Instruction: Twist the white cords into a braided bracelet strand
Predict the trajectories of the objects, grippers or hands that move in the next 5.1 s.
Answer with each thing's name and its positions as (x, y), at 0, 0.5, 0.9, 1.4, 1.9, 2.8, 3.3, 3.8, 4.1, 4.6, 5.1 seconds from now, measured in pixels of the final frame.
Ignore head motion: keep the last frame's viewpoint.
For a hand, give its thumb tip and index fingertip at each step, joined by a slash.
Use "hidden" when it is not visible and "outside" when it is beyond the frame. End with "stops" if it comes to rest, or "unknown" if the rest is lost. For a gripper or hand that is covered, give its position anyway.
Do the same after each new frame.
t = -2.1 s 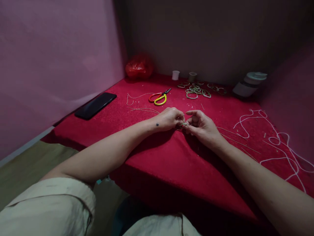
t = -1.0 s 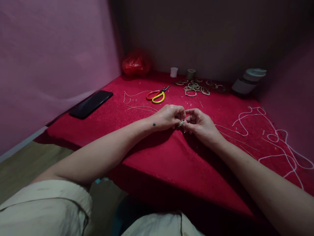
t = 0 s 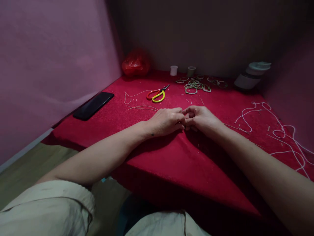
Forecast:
left hand: (183, 126)/(183, 125) (183, 125)/(182, 124) (179, 125)/(180, 126) (171, 116)/(171, 116) (161, 111)/(163, 110) (157, 107)/(161, 109) (168, 122)/(169, 122) (166, 120)/(166, 122) (167, 119)/(167, 122) (170, 120)/(168, 123) (161, 137)/(158, 140)
right hand: (183, 122)/(182, 116) (185, 123)/(183, 117) (182, 123)/(182, 116) (182, 122)/(183, 115) (185, 121)/(185, 112) (189, 128)/(182, 130) (203, 115)/(200, 114) (207, 128)/(210, 135) (191, 119)/(189, 119) (196, 119)/(198, 123) (212, 144)/(214, 148)

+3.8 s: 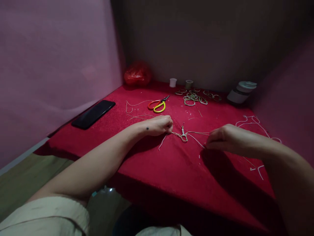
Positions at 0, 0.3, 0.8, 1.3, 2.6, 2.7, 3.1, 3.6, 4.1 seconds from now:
left hand: (168, 131)/(167, 133) (169, 130)/(169, 132) (172, 131)/(170, 134) (164, 148)/(161, 150) (180, 136)/(179, 135) (181, 136)/(179, 134) (178, 134)/(178, 136) (171, 133)/(172, 134) (171, 133)/(172, 133)
right hand: (207, 140)/(210, 146) (191, 130)/(189, 130) (196, 131)/(198, 134) (212, 155)/(214, 160) (189, 135)/(189, 135) (187, 135)/(187, 135) (187, 136)/(186, 139) (192, 137)/(191, 139) (193, 138)/(192, 140)

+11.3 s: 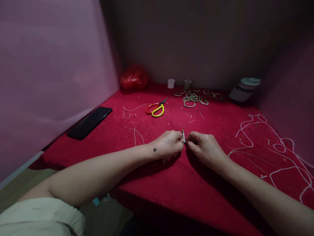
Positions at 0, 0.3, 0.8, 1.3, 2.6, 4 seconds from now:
white cord braided strand: (184, 138) (184, 137) (184, 138) (184, 137) (185, 139) (193, 136)
left hand: (180, 147)/(182, 148) (180, 147)/(182, 148) (181, 147)/(182, 148) (183, 146)/(183, 148) (147, 127)/(145, 131) (196, 145)/(192, 142)
right hand: (190, 142)/(186, 144) (190, 143)/(187, 145) (190, 143)/(188, 145) (192, 143)/(189, 146) (192, 143)/(190, 146) (202, 141)/(200, 138)

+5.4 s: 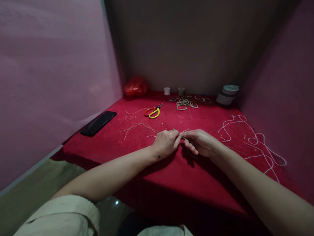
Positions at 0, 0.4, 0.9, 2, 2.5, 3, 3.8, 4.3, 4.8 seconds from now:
left hand: (179, 137)/(177, 140) (175, 135)/(176, 136) (174, 133)/(175, 134) (174, 131)/(175, 131) (173, 131)/(175, 131) (177, 134)/(177, 135) (174, 131)/(176, 133) (179, 130)/(178, 130) (175, 134)/(174, 135)
right hand: (183, 136)/(182, 139) (181, 136)/(176, 134) (177, 135)/(176, 137) (179, 133)/(176, 130) (180, 133)/(180, 134) (181, 132)/(182, 136) (182, 134)/(182, 136) (182, 135)/(183, 139) (183, 136)/(184, 139)

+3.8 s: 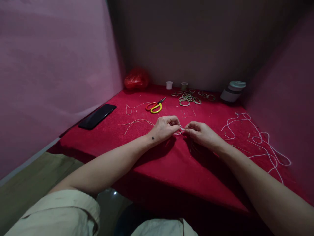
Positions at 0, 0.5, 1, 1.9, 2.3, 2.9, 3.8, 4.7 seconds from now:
left hand: (178, 127)/(179, 129) (184, 126)/(183, 127) (179, 130)/(178, 132) (182, 133)/(181, 137) (184, 156)/(185, 158) (182, 137)/(178, 137) (180, 134)/(179, 132) (176, 136)/(178, 137)

